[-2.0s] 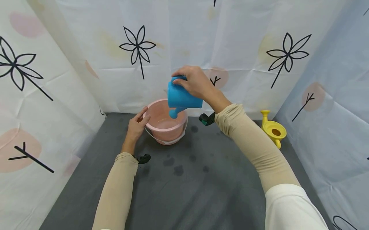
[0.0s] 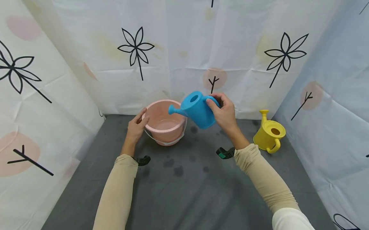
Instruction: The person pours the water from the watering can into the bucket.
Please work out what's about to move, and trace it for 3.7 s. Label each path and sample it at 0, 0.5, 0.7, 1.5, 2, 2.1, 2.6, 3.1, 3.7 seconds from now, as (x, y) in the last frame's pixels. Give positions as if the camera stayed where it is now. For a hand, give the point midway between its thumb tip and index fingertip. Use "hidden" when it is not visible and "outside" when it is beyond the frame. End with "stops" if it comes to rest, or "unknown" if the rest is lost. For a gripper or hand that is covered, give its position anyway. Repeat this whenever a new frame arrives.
blue watering can: (198, 111) (200, 112) (199, 115) (206, 123) (220, 125) (222, 126) (234, 132) (236, 134) (235, 131)
right hand: (208, 97) (209, 103) (210, 105) (220, 116) (234, 123) (236, 125) (243, 133) (244, 138) (236, 141)

